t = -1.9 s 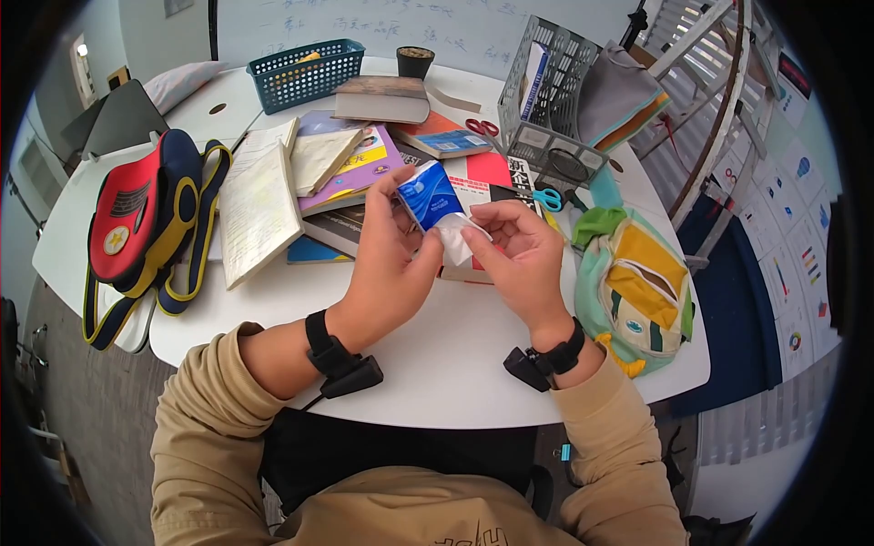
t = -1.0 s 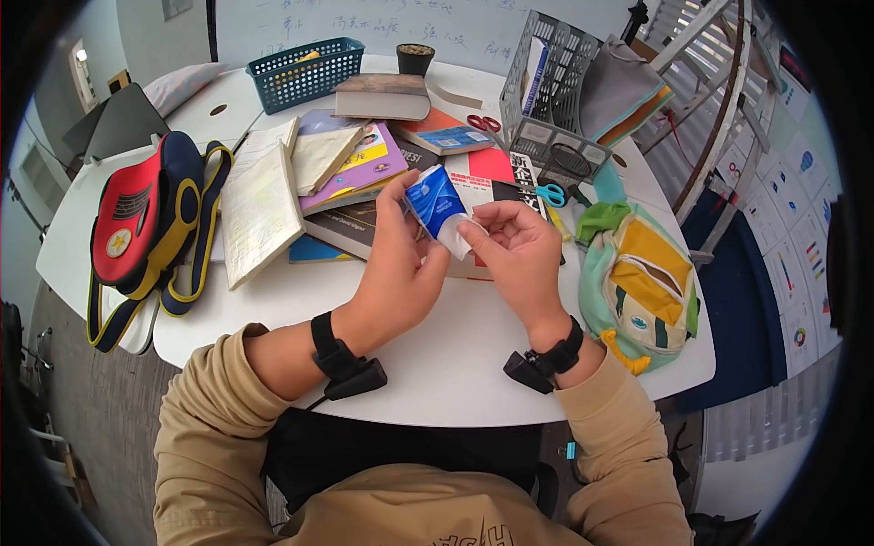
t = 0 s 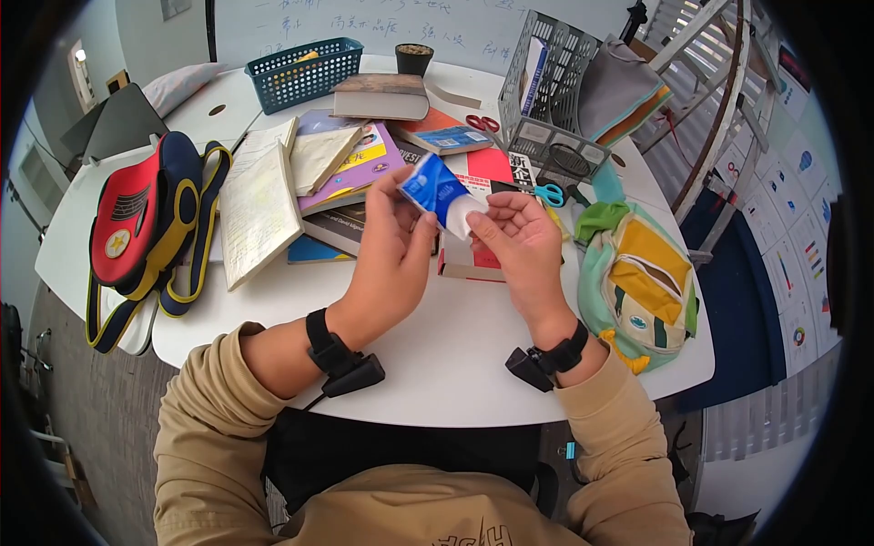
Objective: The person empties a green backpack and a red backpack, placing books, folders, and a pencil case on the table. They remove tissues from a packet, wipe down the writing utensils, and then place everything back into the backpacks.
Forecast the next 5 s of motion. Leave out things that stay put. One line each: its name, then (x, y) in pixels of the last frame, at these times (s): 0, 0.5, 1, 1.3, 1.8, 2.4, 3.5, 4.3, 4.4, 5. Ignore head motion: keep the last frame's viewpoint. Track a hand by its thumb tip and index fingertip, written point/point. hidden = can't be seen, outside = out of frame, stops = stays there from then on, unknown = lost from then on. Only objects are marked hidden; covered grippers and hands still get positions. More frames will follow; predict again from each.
blue tissue packet: (436, 191) (443, 195) (442, 202) (444, 217) (443, 221) (431, 221) (427, 215) (442, 234) stops
left hand: (432, 219)/(416, 171) (440, 222)/(421, 182) (446, 228)/(421, 169) (455, 247)/(439, 185) (455, 249)/(437, 198) (462, 232)/(429, 196) (450, 228)/(420, 185) (452, 228)/(441, 202) (446, 227)/(441, 199) (447, 234)/(440, 195)
right hand: (473, 213)/(488, 199) (473, 223)/(473, 223) (478, 217)/(472, 221) (479, 216)/(476, 223) (474, 222)/(474, 226) (469, 228)/(475, 213) (472, 231)/(475, 221) (472, 232)/(470, 216) (467, 238)/(465, 219) (462, 231)/(469, 215)

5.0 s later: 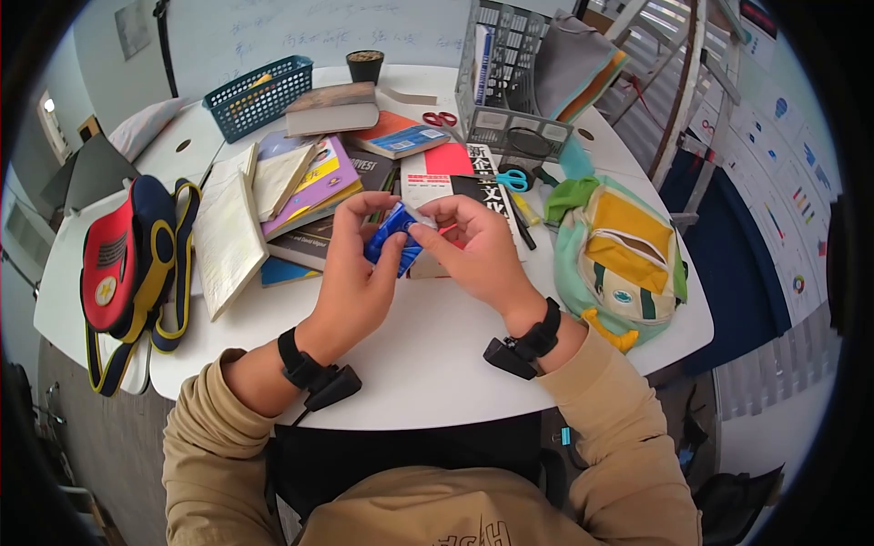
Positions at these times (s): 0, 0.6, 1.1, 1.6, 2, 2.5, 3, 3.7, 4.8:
blue tissue packet: (393, 235) (406, 230) (502, 183) (535, 218) stops
thick brown book: (332, 109) (332, 109) (332, 109) (332, 109) (332, 109) (332, 109) (317, 51) (568, 12) (530, 63)
left hand: (401, 238)/(388, 201) (407, 238)/(383, 202) (399, 240)/(381, 204) (399, 251)/(391, 219) (400, 257)/(394, 221) (402, 260)/(399, 227) (402, 262)/(399, 228) stops
right hand: (415, 233)/(423, 216) (418, 236)/(427, 205) (511, 176)/(531, 164) (542, 195)/(565, 182) (442, 151)/(454, 139) (357, 73)/(372, 100) (351, 33)/(348, 47) (543, 65)/(571, 64) (417, 103)/(409, 67)

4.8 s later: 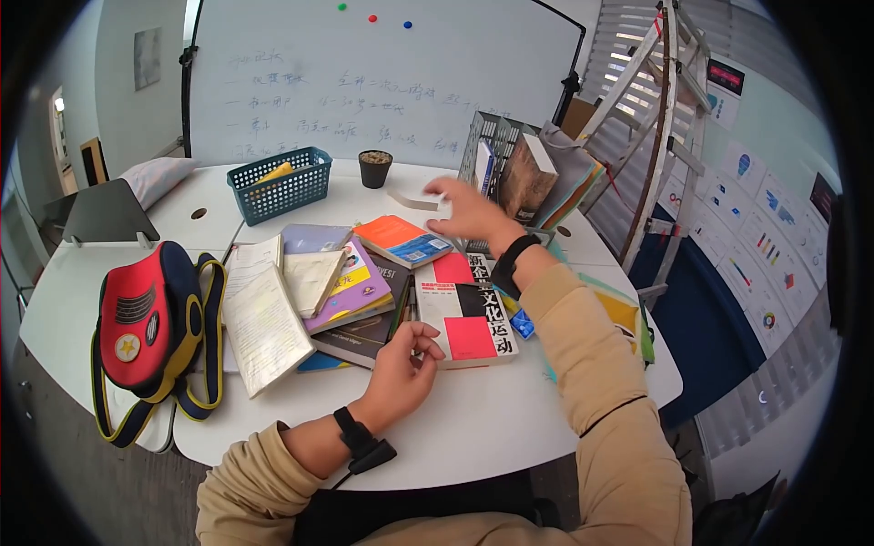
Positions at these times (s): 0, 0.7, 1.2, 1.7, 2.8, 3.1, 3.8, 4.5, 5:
orange and blue book: (403, 240) (409, 210) (424, 244) (440, 247) (415, 249) stops
red, white and black book: (464, 308) (464, 308) (464, 308) (464, 308) (464, 308) (462, 314) (484, 299) (486, 277) (461, 249)
left hand: (431, 357)/(432, 336) (430, 358)/(433, 338) (434, 364)/(440, 349) (434, 366)/(443, 353) (431, 360)/(428, 335) (432, 360)/(420, 332) (446, 357)/(440, 312) (439, 344)/(441, 315) (434, 341)/(434, 315)
right hand: (435, 223)/(428, 189) (438, 213)/(445, 211) (451, 241)/(445, 240) (463, 256)/(480, 251) (489, 323)/(516, 309) (485, 322)/(504, 329) (536, 283)/(521, 287) (564, 276)/(545, 264) (528, 288)/(508, 277)

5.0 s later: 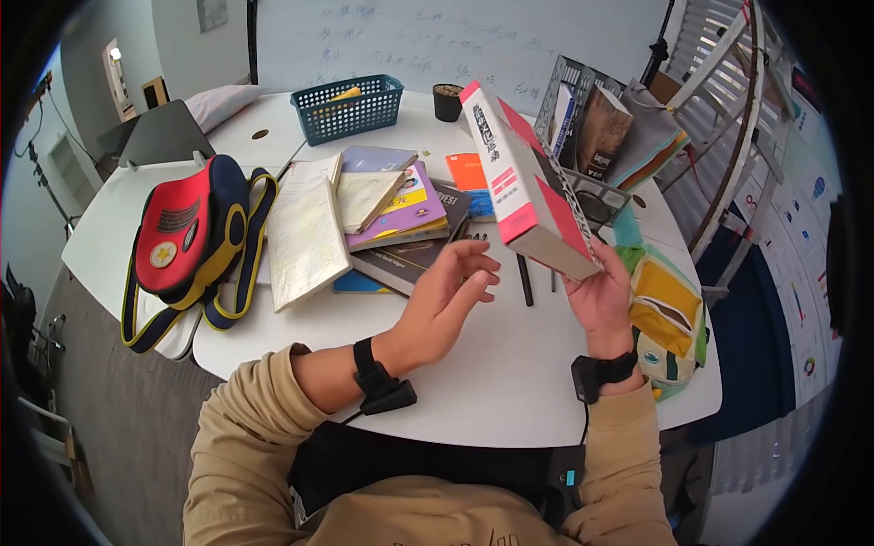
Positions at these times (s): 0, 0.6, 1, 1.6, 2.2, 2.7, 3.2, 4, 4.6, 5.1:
red, white and black book: (530, 184) (549, 197) (552, 200) (551, 224) (606, 149) (578, 179) (562, 228) (603, 235) (594, 278) (580, 261)
dark Bloody Harvest book: (407, 254) (435, 223) (441, 217) (498, 190) (525, 228) (503, 277) (498, 310) (523, 310) (523, 317) (523, 299)
left hand: (483, 276)/(488, 247) (420, 295)/(437, 240) (428, 267)/(433, 214) (477, 258)/(473, 227) (501, 294)/(491, 217) (486, 301)/(471, 214) (485, 345)/(487, 274) (510, 359)/(512, 273) (500, 323)/(484, 266) (495, 311)/(471, 253)
right hand: (597, 240)/(577, 223) (582, 244)/(572, 223) (571, 254)/(569, 224) (552, 266)/(550, 233) (574, 263)/(569, 224) (539, 335)/(547, 242) (533, 375)/(555, 279) (639, 364)/(690, 323) (628, 320)/(631, 305) (644, 283)/(648, 275)

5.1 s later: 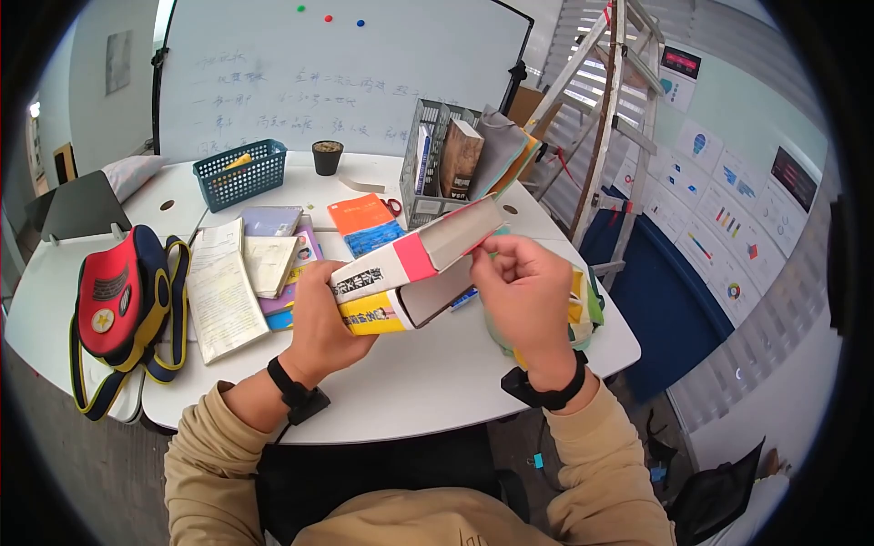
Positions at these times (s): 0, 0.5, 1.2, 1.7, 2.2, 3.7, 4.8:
red, white and black book: (418, 251) (354, 170) (236, 158) (287, 137) (496, 191) (646, 338) (589, 353)
dark Bloody Harvest book: (403, 303) (352, 239) (290, 221) (339, 229) (523, 296) (667, 398) (588, 366)
teal pencil: (500, 232) (525, 196) (387, 293) stops
left hand: (379, 312)/(346, 268) (347, 277)/(297, 233) (295, 233)/(268, 237) (325, 262)/(327, 242) (504, 331)/(500, 314) (548, 352)/(541, 339) (638, 328)/(645, 324)
right hand: (476, 256)/(479, 250) (588, 203)/(587, 200) (400, 301)/(402, 292) (397, 358)/(408, 299) (549, 360)/(550, 321) (695, 431)/(684, 415) (615, 330)/(595, 328)

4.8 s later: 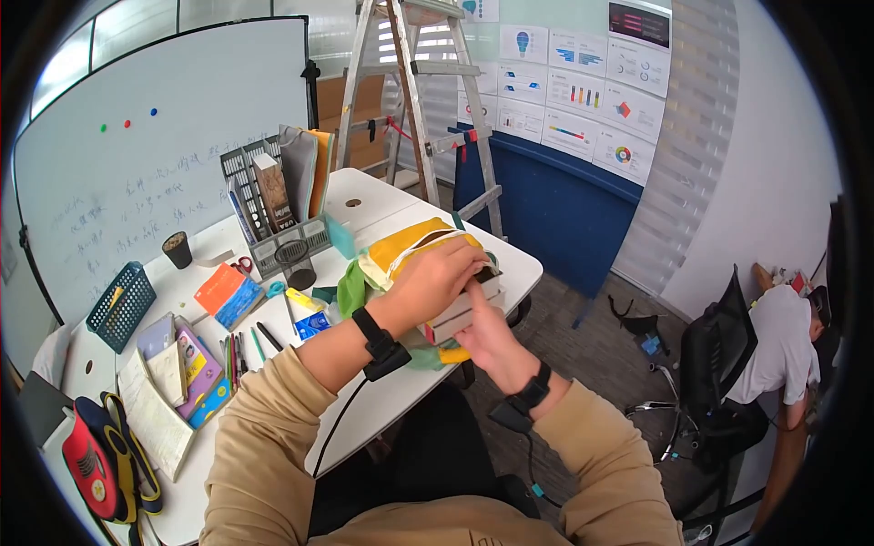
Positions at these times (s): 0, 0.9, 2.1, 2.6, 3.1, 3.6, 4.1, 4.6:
red, white and black book: (462, 307) (441, 324) (448, 315) hidden hidden hidden hidden hidden
dark Bloody Harvest book: (464, 322) (447, 335) hidden hidden hidden hidden hidden hidden
teal pencil: (258, 344) (258, 344) (258, 344) (258, 344) (258, 344) (272, 377) (290, 363) (283, 367)
black marker pen: (269, 336) (269, 336) (269, 336) (269, 336) (269, 336) (277, 342) (286, 349) (295, 356)
left hand: (478, 268)/(484, 259) (424, 322)/(442, 283) (437, 313)/(446, 284) (303, 326)/(296, 296) (176, 374)/(155, 359) (217, 384)/(207, 368) (221, 386)/(217, 373) (220, 385)/(215, 374)
right hand: (469, 276)/(455, 281) (460, 344)/(468, 336) (421, 358)/(423, 349) (434, 311)/(430, 304) (246, 357)/(258, 330) (231, 372)/(235, 323) (237, 340)/(239, 334) (238, 356)/(246, 326)

